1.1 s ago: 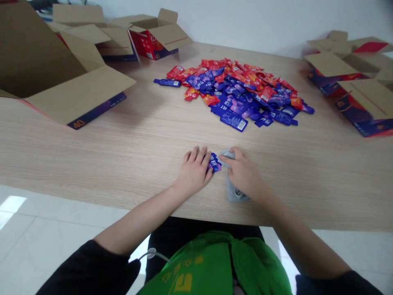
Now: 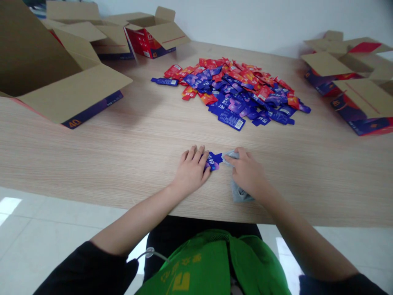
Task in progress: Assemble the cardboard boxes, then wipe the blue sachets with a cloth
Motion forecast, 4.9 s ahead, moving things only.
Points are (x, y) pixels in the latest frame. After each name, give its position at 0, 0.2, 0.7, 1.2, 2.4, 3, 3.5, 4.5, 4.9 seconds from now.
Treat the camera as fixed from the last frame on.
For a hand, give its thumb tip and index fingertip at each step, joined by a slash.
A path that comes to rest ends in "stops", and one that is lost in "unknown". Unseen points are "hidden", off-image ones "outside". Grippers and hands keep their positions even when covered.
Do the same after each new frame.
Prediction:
blue sachet: (211, 161) (211, 162) (212, 162) (212, 161) (201, 175) (220, 173) (222, 167) (242, 172) (243, 168)
grey cloth: (237, 180) (237, 180) (234, 182) (239, 178) (273, 190) (293, 199) (288, 195) (215, 162) (213, 164)
left hand: (210, 167)/(208, 152) (210, 167)/(208, 152) (210, 167)/(208, 152) (210, 167)/(208, 152) (220, 163)/(214, 163) (214, 148)/(216, 154) (216, 151)/(218, 146) (213, 183)/(215, 171) (213, 186)/(213, 169)
right hand: (236, 167)/(223, 158) (237, 166)/(224, 157) (232, 168)/(218, 159) (237, 163)/(224, 156) (269, 169)/(257, 158) (290, 175)/(279, 162) (287, 174)/(276, 161) (221, 159)/(215, 145) (215, 160)/(209, 148)

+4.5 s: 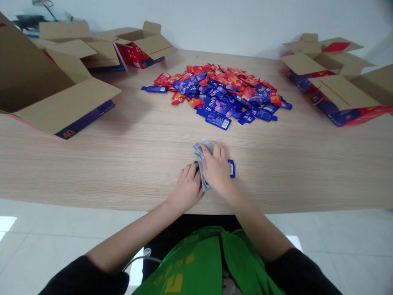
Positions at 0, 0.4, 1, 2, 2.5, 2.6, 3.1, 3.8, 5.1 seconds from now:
blue sachet: (228, 169) (229, 164) (228, 159) (209, 162) (205, 164) (226, 160) (207, 164) (214, 163) (215, 162)
grey cloth: (203, 161) (202, 163) (202, 161) (218, 163) (210, 164) (202, 167) (215, 164) (228, 166) (238, 177)
right hand: (208, 158)/(202, 145) (203, 159)/(197, 149) (202, 162)/(192, 152) (220, 161)/(213, 147) (217, 163)/(209, 149) (207, 165)/(199, 155) (219, 166)/(210, 155) (233, 162)/(223, 148) (242, 170)/(231, 160)

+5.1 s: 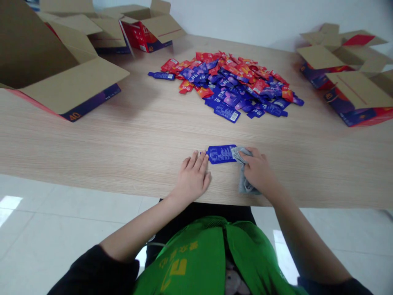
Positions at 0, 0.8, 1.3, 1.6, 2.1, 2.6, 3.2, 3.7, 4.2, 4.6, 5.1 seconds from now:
blue sachet: (222, 154) (219, 152) (221, 151) (222, 156) (223, 155) (224, 156) (233, 153) (223, 156) (222, 156) (220, 158) (225, 155)
grey cloth: (244, 170) (228, 165) (241, 168) (237, 159) (216, 153) (238, 159) (215, 159) (236, 158) (233, 158) (220, 157) (244, 162)
right hand: (249, 163)/(238, 153) (233, 169)/(222, 158) (247, 166)/(236, 156) (245, 155)/(234, 142) (215, 162)/(214, 147) (239, 163)/(238, 149) (218, 165)/(210, 154) (238, 164)/(233, 150) (238, 158)/(231, 145) (225, 165)/(217, 153) (248, 165)/(241, 153)

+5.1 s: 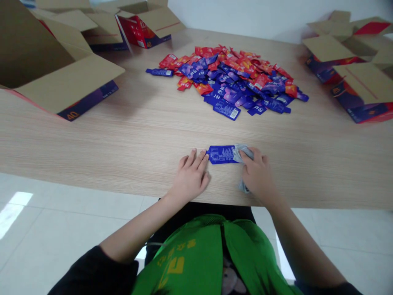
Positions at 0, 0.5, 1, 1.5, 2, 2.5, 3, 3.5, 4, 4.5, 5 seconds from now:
blue sachet: (224, 154) (228, 153) (219, 155) (225, 155) (225, 154) (225, 154) (225, 154) (216, 155) (224, 154) (219, 155) (225, 154)
grey cloth: (243, 161) (215, 155) (231, 158) (246, 168) (216, 154) (241, 163) (215, 154) (226, 157) (241, 162) (220, 155) (245, 162)
right hand: (247, 164)/(240, 152) (220, 163)/(210, 152) (236, 163)/(226, 153) (249, 162)/(239, 152) (221, 162)/(214, 150) (246, 165)/(240, 153) (221, 160)/(212, 148) (233, 164)/(222, 152) (243, 158)/(235, 145) (225, 162)/(216, 149) (249, 164)/(240, 151)

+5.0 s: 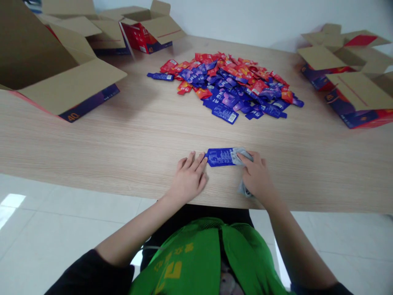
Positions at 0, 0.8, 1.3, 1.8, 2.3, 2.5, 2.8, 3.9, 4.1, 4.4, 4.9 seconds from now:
blue sachet: (223, 157) (217, 158) (222, 156) (224, 154) (222, 157) (223, 157) (215, 160) (224, 158) (217, 160) (225, 157) (223, 158)
grey cloth: (243, 165) (227, 159) (242, 166) (221, 167) (237, 173) (246, 173) (221, 164) (241, 170) (223, 165) (215, 160) (240, 168)
right hand: (246, 167)/(237, 154) (233, 166)/(222, 154) (246, 166)/(235, 156) (224, 168)/(214, 159) (241, 171)/(231, 161) (247, 165)/(238, 155) (225, 162)/(215, 150) (245, 164)/(236, 152) (228, 162)/(217, 150) (221, 166)/(210, 157) (244, 168)/(236, 157)

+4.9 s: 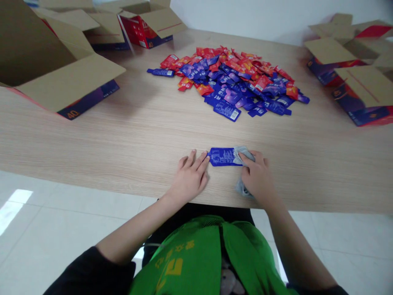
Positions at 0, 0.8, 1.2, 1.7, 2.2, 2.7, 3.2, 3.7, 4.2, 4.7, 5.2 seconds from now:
grey cloth: (242, 166) (220, 164) (240, 167) (233, 165) (227, 161) (245, 169) (219, 161) (240, 167) (227, 163) (227, 161) (245, 170)
right hand: (246, 166)/(238, 155) (225, 165)/(213, 155) (245, 167)/(235, 154) (237, 162)/(225, 150) (231, 166)/(221, 154) (249, 165)/(240, 155) (224, 164)/(212, 154) (244, 165)/(235, 153) (231, 160)/(219, 150) (232, 163)/(221, 153) (248, 163)/(241, 151)

